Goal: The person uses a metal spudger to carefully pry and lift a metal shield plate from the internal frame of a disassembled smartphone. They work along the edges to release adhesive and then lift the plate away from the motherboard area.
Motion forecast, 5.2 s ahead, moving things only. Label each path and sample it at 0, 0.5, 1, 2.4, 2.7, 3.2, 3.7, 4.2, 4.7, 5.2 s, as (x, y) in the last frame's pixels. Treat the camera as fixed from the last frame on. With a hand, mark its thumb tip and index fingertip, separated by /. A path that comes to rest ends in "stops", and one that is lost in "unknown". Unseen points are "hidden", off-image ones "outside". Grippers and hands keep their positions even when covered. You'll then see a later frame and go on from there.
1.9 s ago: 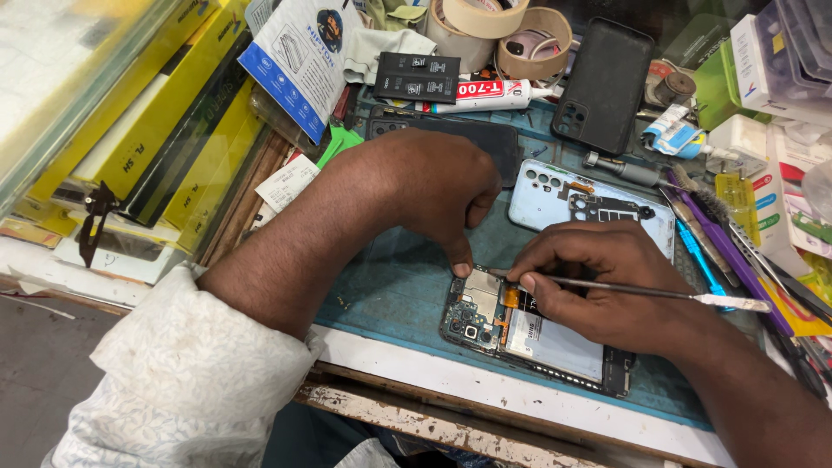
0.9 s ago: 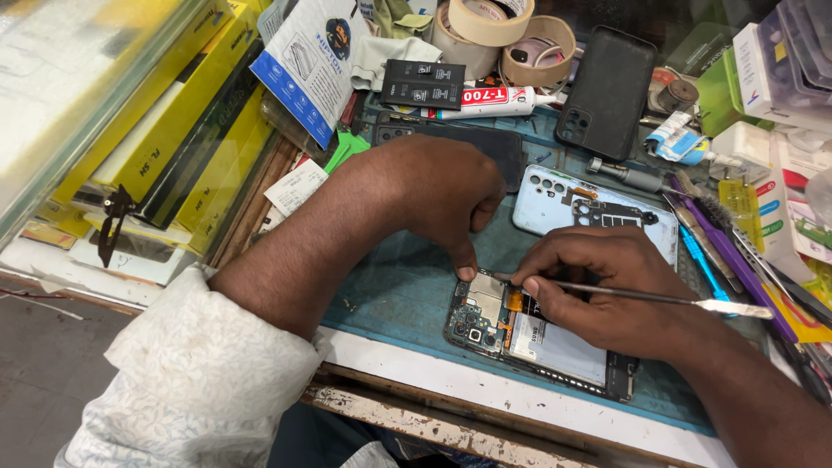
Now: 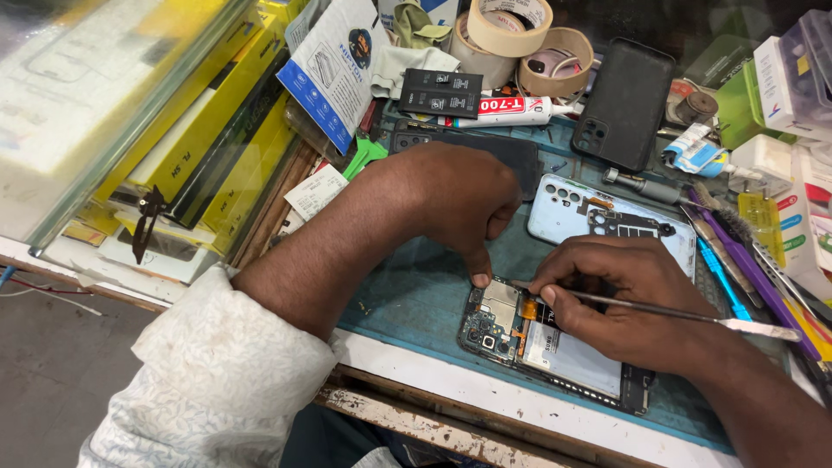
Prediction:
metal spudger: (653, 308) (652, 306) (643, 311) (627, 317) (634, 316) (623, 311) (632, 314) (631, 308) stops

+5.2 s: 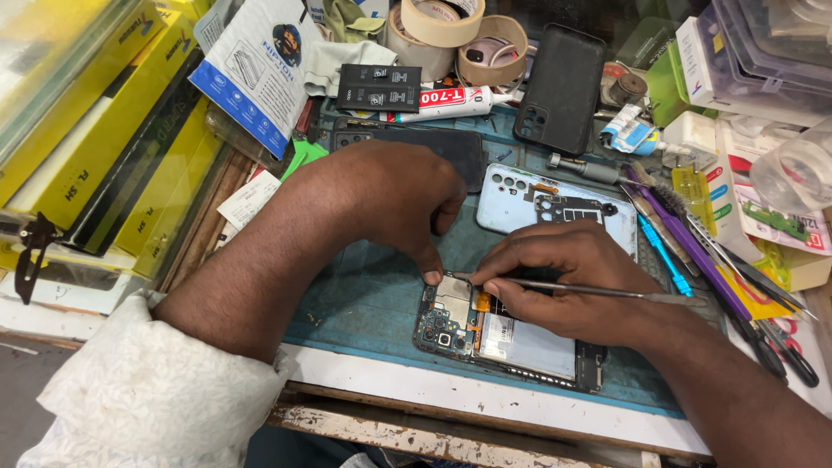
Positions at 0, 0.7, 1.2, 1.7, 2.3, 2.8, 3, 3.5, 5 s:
metal spudger: (577, 289) (584, 295) (585, 295) (583, 294) (591, 297) (591, 298) (586, 295) (601, 275) (598, 254)
right hand: (495, 296)/(483, 284) (496, 299)/(483, 286) (495, 299)/(484, 286) (493, 298)/(482, 285) (500, 302)/(487, 286) (499, 301)/(485, 288) (497, 301)/(484, 288) (510, 286)/(493, 273) (506, 288)/(495, 279)

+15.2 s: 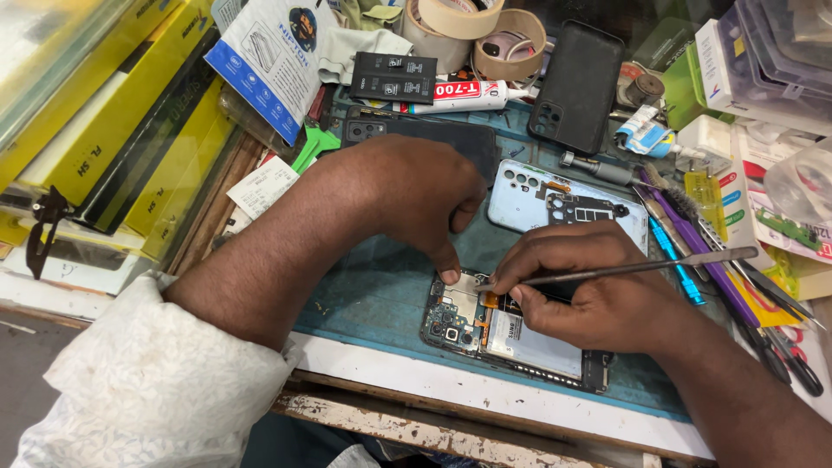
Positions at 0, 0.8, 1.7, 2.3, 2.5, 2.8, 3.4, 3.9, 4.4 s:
metal spudger: (618, 269) (600, 274) (593, 317) (591, 313) (587, 310) (589, 310) (586, 324) (582, 330) (576, 347)
right hand: (518, 299)/(504, 288) (531, 254)/(510, 246) (514, 325)/(516, 303) (514, 325)/(520, 303) (515, 322)/(519, 304) (514, 325)/(517, 307) (508, 329)/(506, 318) (507, 328)/(504, 316) (514, 333)/(496, 312)

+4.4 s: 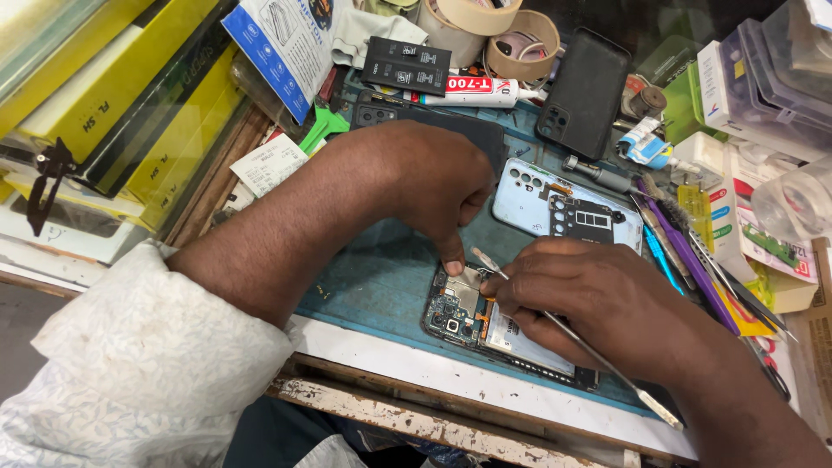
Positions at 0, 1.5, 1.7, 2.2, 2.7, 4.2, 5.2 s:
metal spudger: (576, 338) (587, 325) (579, 335) (584, 331) (582, 312) (584, 316) (767, 191)
left hand: (447, 280)/(443, 222) (448, 279)/(439, 225) (448, 280)/(439, 224) (448, 278)/(438, 224) (448, 276)/(440, 221) (456, 281)/(444, 229) (483, 281)/(483, 243)
right hand: (515, 322)/(500, 300) (516, 309)/(517, 300) (515, 314)/(514, 299) (510, 315)/(510, 304) (509, 306)/(520, 291) (518, 284)/(525, 274) (711, 136)/(746, 148)

